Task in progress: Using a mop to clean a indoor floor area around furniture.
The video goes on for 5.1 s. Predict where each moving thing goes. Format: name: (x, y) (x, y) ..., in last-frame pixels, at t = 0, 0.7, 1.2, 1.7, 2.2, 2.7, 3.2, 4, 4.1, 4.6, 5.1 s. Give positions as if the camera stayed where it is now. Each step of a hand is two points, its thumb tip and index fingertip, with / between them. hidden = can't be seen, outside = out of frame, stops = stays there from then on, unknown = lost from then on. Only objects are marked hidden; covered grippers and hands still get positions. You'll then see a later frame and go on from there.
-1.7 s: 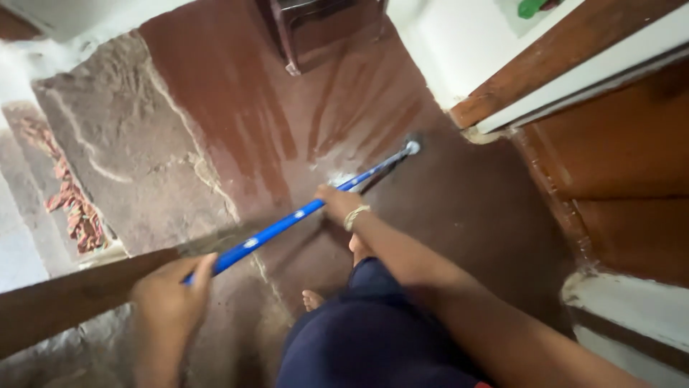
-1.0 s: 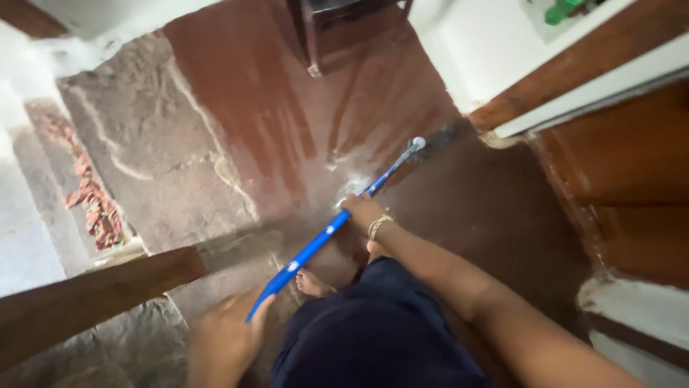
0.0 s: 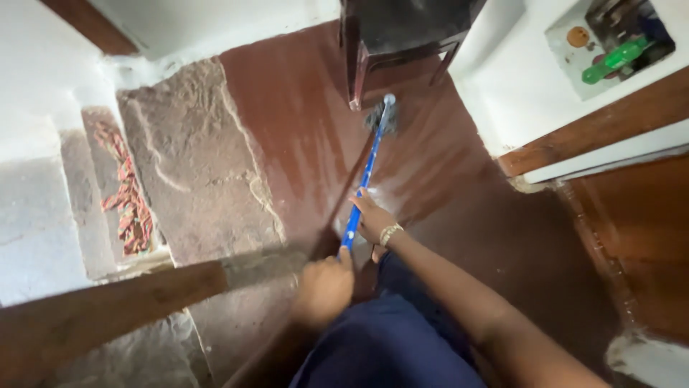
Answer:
blue-handled mop: (364, 183) (387, 139) (320, 258) (279, 235) (309, 103) (293, 139) (255, 188) (228, 7) outside (240, 54) (286, 169)
left hand: (343, 273)/(338, 256) (367, 227)/(353, 224) outside outside (327, 194)/(327, 190) (294, 248)/(296, 237) (265, 300)/(252, 290) (236, 34)/(225, 32) (224, 16)/(213, 7) (179, 54)/(187, 38) (212, 233)/(228, 213)
right hand: (356, 221)/(352, 197) (438, 212)/(443, 184) (337, 300)/(326, 273) (297, 299)/(285, 273) (355, 208)/(351, 184) (310, 190)/(294, 164) (257, 226)/(248, 222) (239, 51)/(239, 50) (241, 45)/(229, 31) (256, 94)/(254, 87) (296, 193)/(298, 187)

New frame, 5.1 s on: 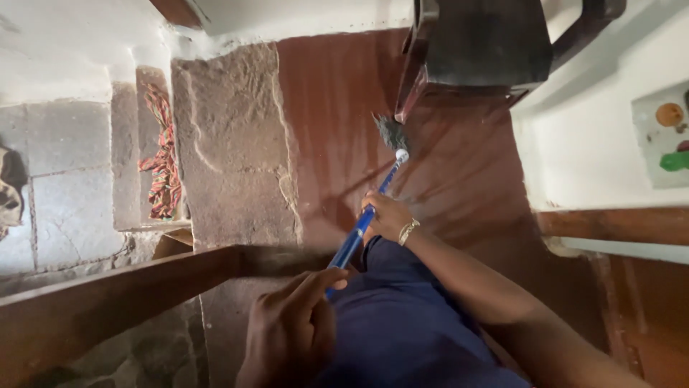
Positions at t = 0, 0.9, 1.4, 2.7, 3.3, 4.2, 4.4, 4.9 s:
blue-handled mop: (376, 203) (521, 170) (566, 194) outside outside outside outside outside
left hand: (318, 292)/(340, 274) (513, 244)/(505, 227) (550, 275)/(544, 252) outside outside outside outside outside
right hand: (364, 214)/(365, 207) (478, 189)/(482, 178) (520, 224)/(520, 208) outside outside/(475, 387) outside outside outside/(466, 354)

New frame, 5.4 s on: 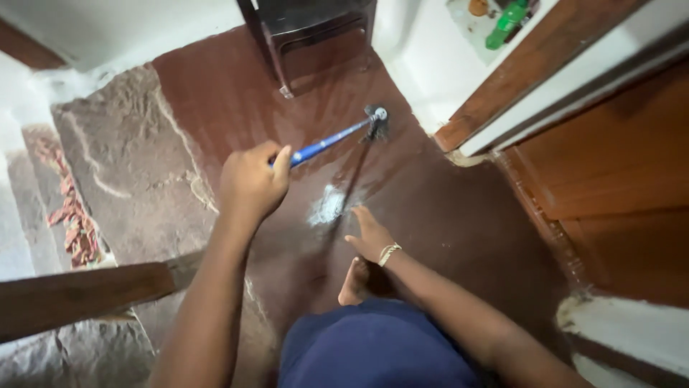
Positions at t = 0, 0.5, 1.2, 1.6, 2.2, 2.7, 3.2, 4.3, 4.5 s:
blue-handled mop: (334, 139) (343, 155) (231, 250) (248, 203) (404, 152) (510, 142) (588, 184) (503, 219) (416, 200)
left hand: (289, 150)/(285, 158) (294, 236)/(293, 221) unknown
right hand: (348, 239)/(354, 208) (350, 232)/(365, 207) (211, 273)/(212, 263) (247, 212)/(244, 204) (390, 164)/(388, 154) (482, 154)/(484, 145) (547, 188)/(552, 187) (474, 227)/(477, 223) (392, 211)/(391, 203)

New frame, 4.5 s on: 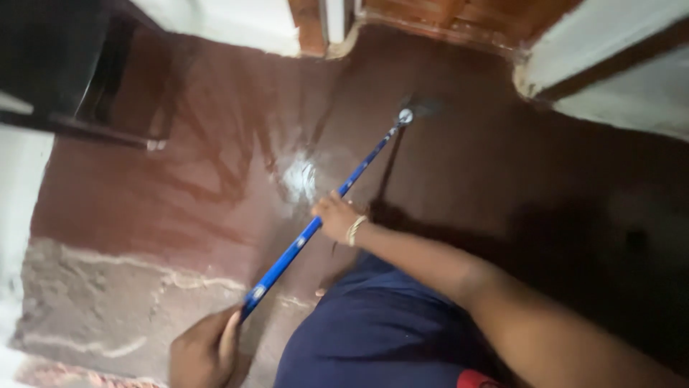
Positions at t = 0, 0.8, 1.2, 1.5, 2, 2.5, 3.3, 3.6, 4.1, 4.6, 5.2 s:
blue-handled mop: (328, 211) (218, 295) (325, 210) (402, 174) (342, 299) outside (324, 236) (327, 279) (308, 362) (284, 315) (283, 212)
left hand: (237, 318)/(239, 307) outside (248, 295)/(254, 290) (373, 252)/(367, 244) outside outside (319, 340)/(315, 336) outside outside outside (300, 331)/(296, 323)
right hand: (323, 222)/(317, 215) (234, 290)/(224, 281) (326, 199)/(324, 196) (394, 170)/(391, 166) (345, 292)/(336, 286) outside (320, 214)/(316, 211) (326, 246)/(317, 245) (315, 376)/(305, 378) (297, 292)/(283, 289) (292, 200)/(280, 203)

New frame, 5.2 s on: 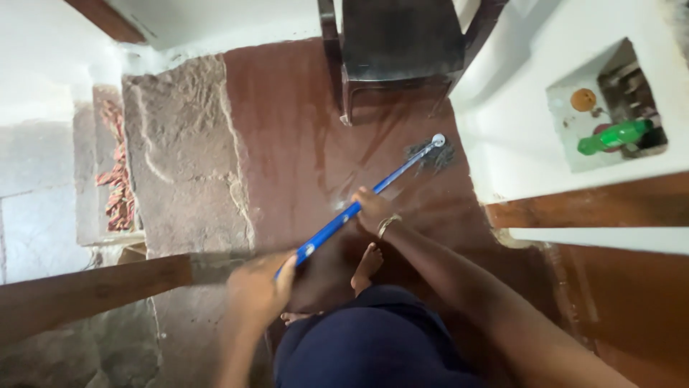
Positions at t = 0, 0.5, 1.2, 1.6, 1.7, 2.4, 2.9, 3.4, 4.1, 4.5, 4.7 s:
blue-handled mop: (361, 204) (281, 252) (355, 131) (318, 172) (290, 199) (337, 123) (295, 190) (357, 168) (340, 210) (223, 276) (183, 283)
left hand: (291, 261)/(292, 254) (152, 378)/(162, 374) (349, 214)/(341, 210) (276, 269)/(274, 244) (227, 295)/(228, 270) (297, 168)/(302, 159) (205, 268)/(214, 250) (298, 248)/(303, 230) (291, 308)/(298, 287) outside outside
right hand: (359, 208)/(352, 200) (276, 266)/(271, 262) (346, 166)/(344, 145) (307, 204)/(301, 193) (284, 223)/(280, 215) (327, 197)/(331, 163) (311, 219)/(313, 188) (339, 237)/(338, 200) (332, 237)/(327, 213) (230, 298)/(224, 282) (198, 309)/(190, 287)

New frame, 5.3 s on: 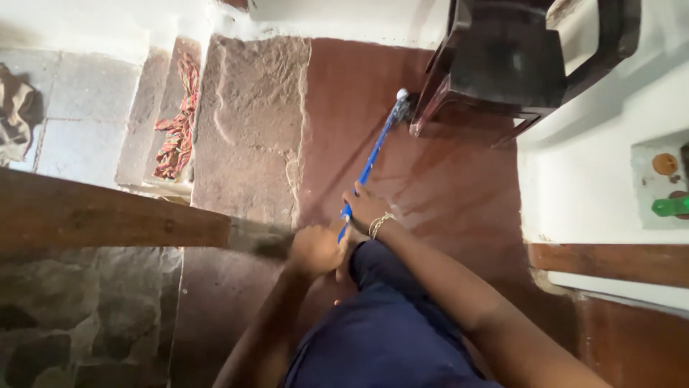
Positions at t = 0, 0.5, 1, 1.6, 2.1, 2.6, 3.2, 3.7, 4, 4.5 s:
blue-handled mop: (368, 169) (356, 90) (301, 59) (270, 12) (341, 11) (316, 26) (339, 53) (323, 27) (287, 50) (346, 18)
left hand: (344, 238)/(334, 235) (306, 125)/(308, 119) (173, 32)/(184, 40) outside (271, 26)/(275, 23) (221, 16)/(226, 18) (255, 80)/(258, 82) (244, 9)/(251, 13) (195, 43)/(203, 50) (302, 9)/(302, 16)
right hand: (347, 209)/(346, 199) (346, 123)/(343, 116) (292, 83)/(292, 79) (335, 80)/(340, 75) (327, 70)/(333, 65) (313, 53)/(320, 44) (308, 71)/(305, 73) (327, 61)/(330, 61) (289, 80)/(288, 80) (346, 51)/(347, 44)

